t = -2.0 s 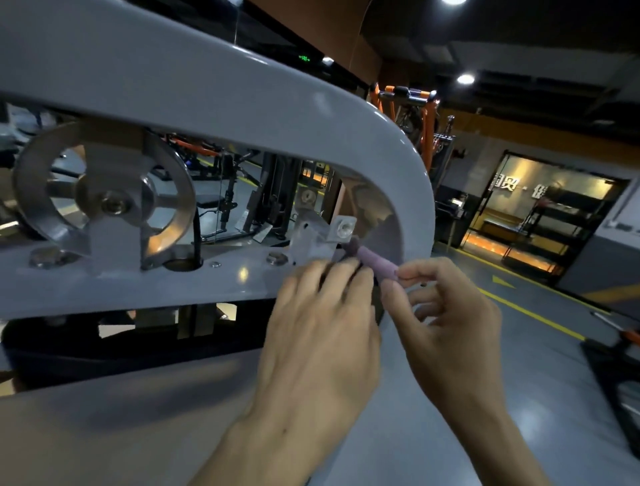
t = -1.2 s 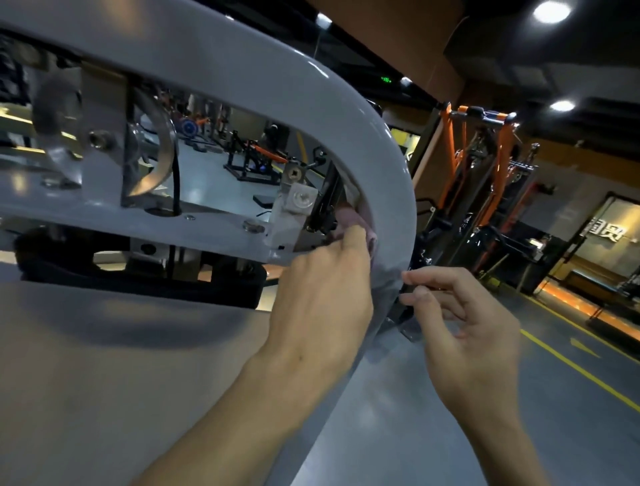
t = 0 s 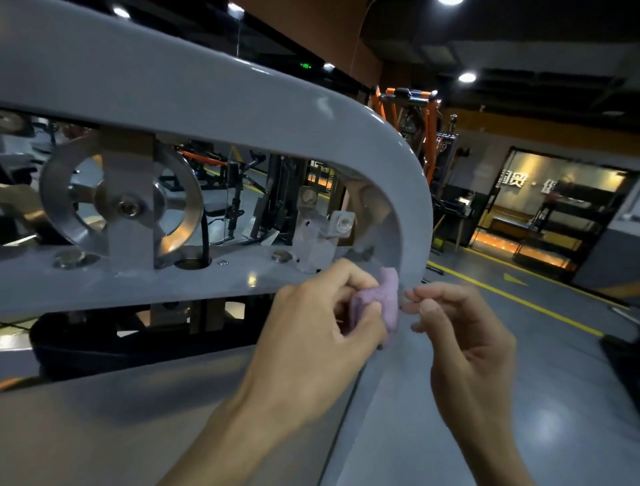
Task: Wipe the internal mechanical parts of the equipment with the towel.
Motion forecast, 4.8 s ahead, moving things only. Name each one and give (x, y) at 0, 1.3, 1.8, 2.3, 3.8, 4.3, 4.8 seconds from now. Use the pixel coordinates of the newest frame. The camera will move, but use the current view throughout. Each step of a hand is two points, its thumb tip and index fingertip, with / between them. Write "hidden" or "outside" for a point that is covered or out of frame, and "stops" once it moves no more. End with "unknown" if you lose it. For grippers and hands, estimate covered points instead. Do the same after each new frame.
small purple towel: (376, 303) (351, 248) (350, 258) (443, 276) (369, 228) (398, 197) (387, 170)
left hand: (374, 306)/(377, 308) (277, 259)/(282, 247) (301, 263)/(307, 247) (402, 267)/(394, 249) (427, 248)/(411, 245) (442, 228)/(395, 253) (424, 229)/(389, 251)
right hand: (422, 301)/(418, 294) (362, 286)/(329, 270) (370, 303)/(333, 291) (454, 273)/(441, 252) (371, 220)/(368, 219) (399, 217)/(407, 185) (384, 175)/(397, 148)

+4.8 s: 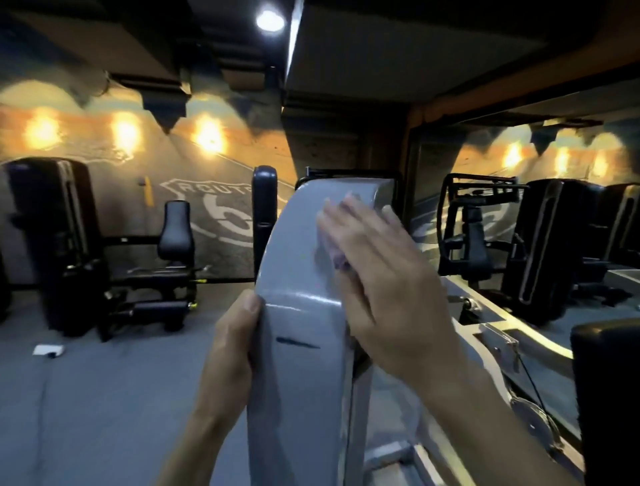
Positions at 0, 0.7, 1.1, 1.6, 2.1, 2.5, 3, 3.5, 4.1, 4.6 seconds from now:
small purple towel: (338, 246) (395, 373) (380, 308) (355, 338) (369, 340) (375, 273) (363, 283) (372, 275) (384, 264) (376, 251)
left hand: (262, 296)/(284, 308) (305, 292)/(311, 254) (296, 299)/(297, 261) (330, 344)/(313, 303) (369, 354)/(346, 305) (400, 346)/(403, 309) (394, 339)/(379, 307) (407, 325)/(383, 293) (414, 281)/(396, 247) (407, 283)/(388, 250)
right hand: (347, 258)/(326, 213) (403, 372)/(398, 342) (377, 310)/(370, 290) (358, 338)/(340, 335) (379, 350)/(354, 318) (378, 273)/(368, 264) (374, 290)/(361, 282) (384, 291)/(366, 282) (391, 267)/(382, 265) (382, 255)/(371, 256)

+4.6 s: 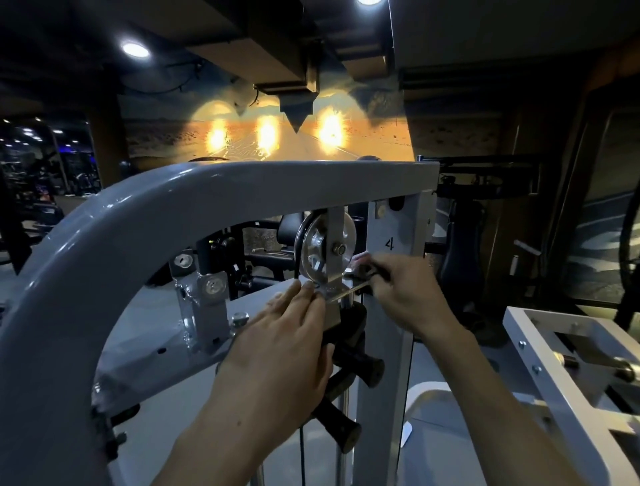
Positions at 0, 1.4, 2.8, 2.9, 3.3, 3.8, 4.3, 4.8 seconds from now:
small purple towel: (364, 268) (353, 287) (341, 239) (322, 239) (394, 222) (372, 231) (420, 199) (357, 190)
left hand: (344, 329)/(333, 269) (320, 355)/(310, 307) (325, 353)/(324, 308) (323, 358)/(319, 314) (324, 360)/(326, 318) (323, 360)/(323, 318) (325, 368)/(324, 322) (336, 350)/(341, 304)
right hand: (374, 274)/(355, 272) (358, 295)/(350, 282) (329, 241)/(339, 229) (318, 246)/(320, 230) (390, 228)/(398, 216) (368, 237)/(364, 229) (415, 197)/(420, 195) (337, 198)/(341, 179)

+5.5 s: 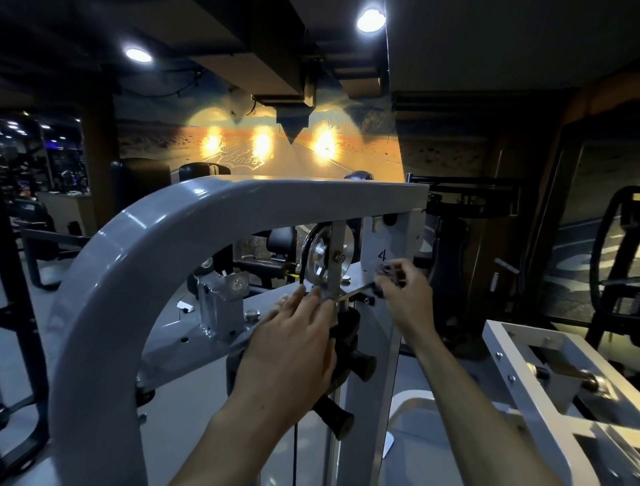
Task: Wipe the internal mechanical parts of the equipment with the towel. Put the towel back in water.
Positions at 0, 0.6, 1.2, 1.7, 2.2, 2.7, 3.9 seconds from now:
small purple towel: (388, 275) (331, 305) (292, 323) (353, 330) (301, 359) (215, 440) outside
left hand: (330, 345)/(331, 312) (294, 396)/(313, 379) (236, 441)/(262, 418) (249, 466)/(273, 436) (250, 483)/(273, 448) outside outside
right hand: (376, 274)/(378, 270) (326, 311)/(328, 300) (278, 324)/(282, 322) (351, 343)/(346, 331) (304, 376)/(295, 350) (211, 449)/(214, 416) outside

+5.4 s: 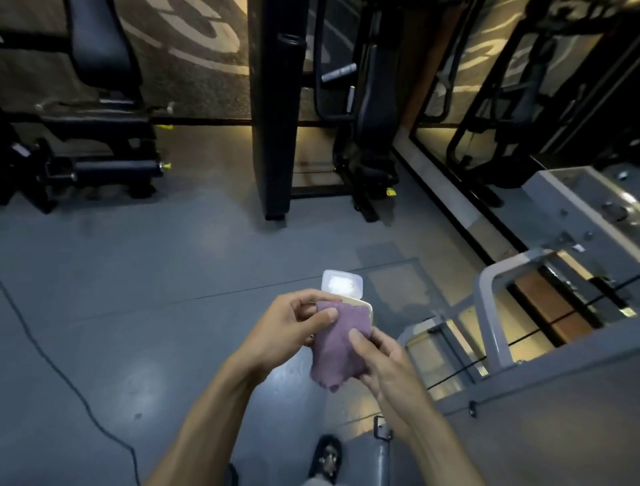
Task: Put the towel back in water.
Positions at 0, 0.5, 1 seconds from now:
small purple towel: (340, 343) (367, 267) (356, 291)
left hand: (333, 311)/(340, 304) (362, 262)/(357, 255) (348, 294)/(352, 289)
right hand: (346, 334)/(339, 327) (370, 262)/(369, 267) (360, 289)/(359, 282)

